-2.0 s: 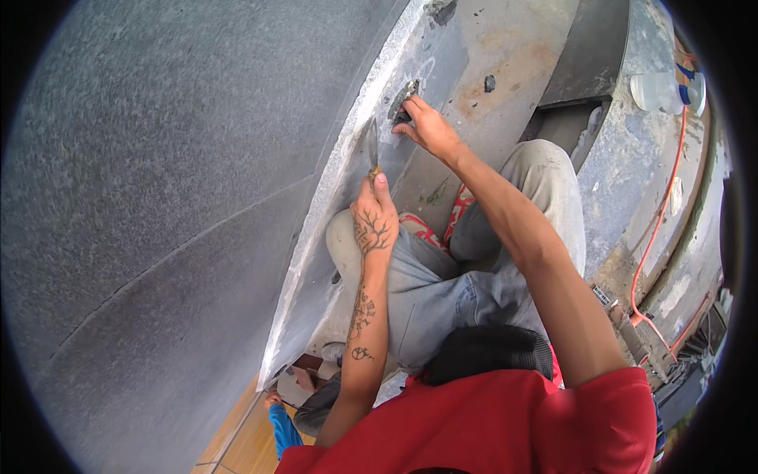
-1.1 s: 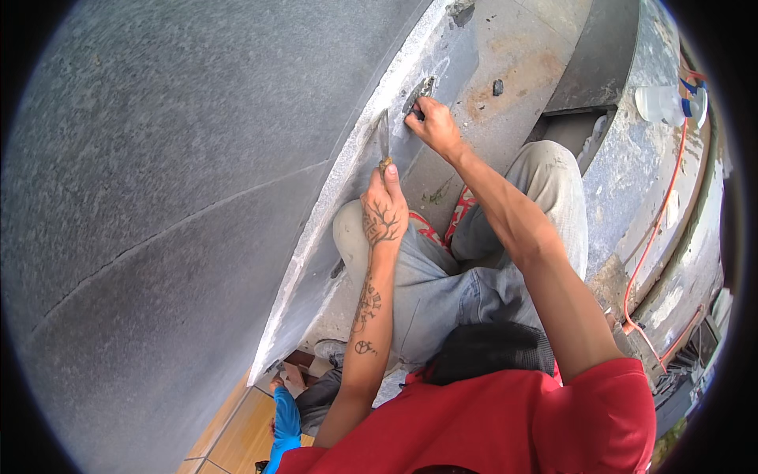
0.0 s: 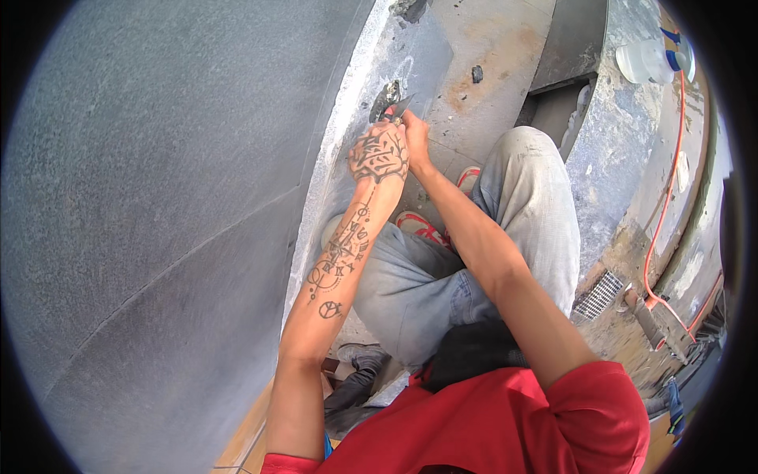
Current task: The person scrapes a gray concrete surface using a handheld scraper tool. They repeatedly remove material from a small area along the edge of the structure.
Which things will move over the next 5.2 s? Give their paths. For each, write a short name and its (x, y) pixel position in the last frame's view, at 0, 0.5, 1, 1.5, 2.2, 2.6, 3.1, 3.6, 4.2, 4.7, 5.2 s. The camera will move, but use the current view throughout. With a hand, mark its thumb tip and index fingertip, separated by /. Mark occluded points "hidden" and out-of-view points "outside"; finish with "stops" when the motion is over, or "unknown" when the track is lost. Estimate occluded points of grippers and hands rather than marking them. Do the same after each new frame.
metal scraper with yellowish handle: (392, 115) (391, 119) (374, 112) (374, 132) (374, 127) (371, 135) (378, 133) (377, 132) (384, 125) (391, 122) (390, 129)
left hand: (409, 128)/(389, 142) (388, 121)/(375, 135) (378, 115)/(365, 146) (389, 153)/(385, 158) (386, 157)/(383, 168) (377, 161)/(375, 168) (386, 167)/(386, 170) (396, 164)/(393, 167) (402, 160)/(399, 169) (403, 149)/(400, 153) (408, 147)/(400, 148)
right hand: (395, 122)/(398, 111) (380, 122)/(384, 114) (384, 118)/(391, 115) (371, 126)/(376, 139) (368, 129)/(375, 140) (365, 139)/(368, 143) (368, 146)/(375, 146) (372, 142)/(381, 140) (381, 135)/(385, 133) (386, 130)/(391, 130) (391, 131)/(396, 132)

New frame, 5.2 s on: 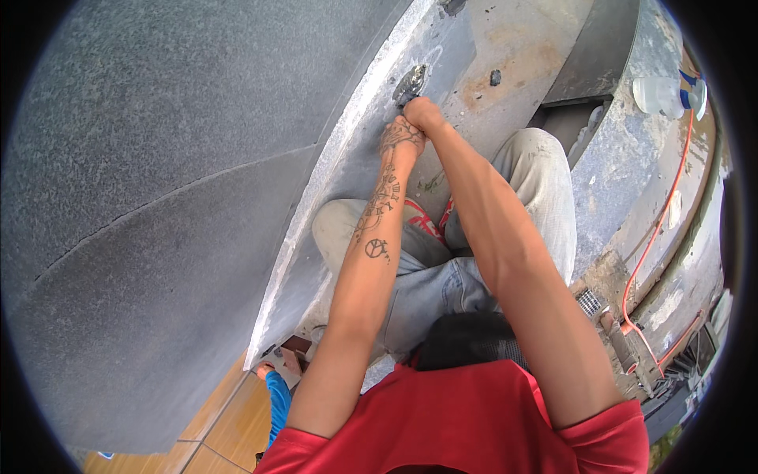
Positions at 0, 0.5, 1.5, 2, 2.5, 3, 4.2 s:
metal scraper with yellowish handle: (405, 113) (425, 138) (402, 124) (390, 112) (394, 111) (392, 121) (396, 109)
left hand: (421, 132)/(412, 133) (428, 158)/(416, 157) (424, 156)/(419, 153) (393, 139)/(392, 144) (404, 147)/(401, 151) (400, 126)/(396, 150) (400, 117)/(390, 146)
right hand: (405, 116)/(409, 117) (421, 135)/(416, 146) (398, 127)/(398, 129) (382, 105)/(385, 113) (390, 115)/(390, 119) (412, 84)/(411, 111) (409, 109)/(411, 91)

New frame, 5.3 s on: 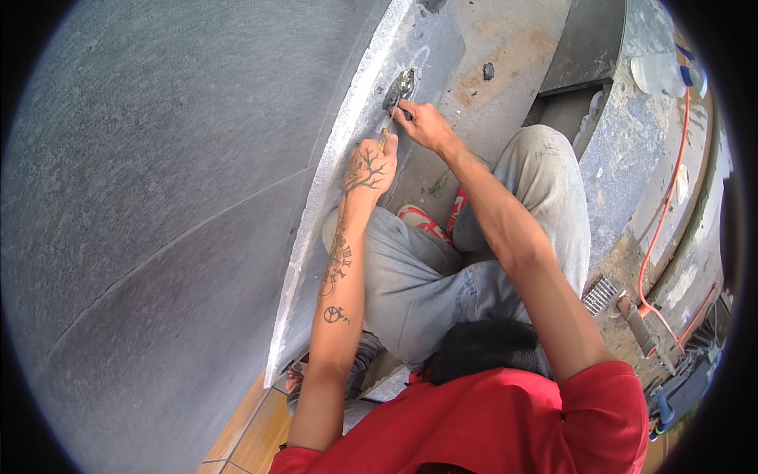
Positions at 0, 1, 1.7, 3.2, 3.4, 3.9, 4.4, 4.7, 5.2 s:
metal scraper with yellowish handle: (387, 127) (336, 168) (341, 159) (338, 164) (349, 155) (345, 160) (348, 153) (341, 154) (355, 146)
left hand: (395, 138)/(383, 159) (351, 176)/(356, 196) (352, 170)/(358, 191) (355, 171)/(352, 180) (362, 167)/(360, 173) (359, 171)/(360, 175) (360, 164)/(358, 177) (355, 160)/(355, 177) (367, 161)/(359, 170)
right hand: (394, 114)/(402, 114) (391, 121)/(398, 110) (395, 121)/(401, 112) (385, 125)/(394, 104) (384, 124)/(397, 105) (393, 120)/(399, 116) (395, 123)/(407, 119) (395, 122)/(407, 121) (458, 177)/(468, 170)

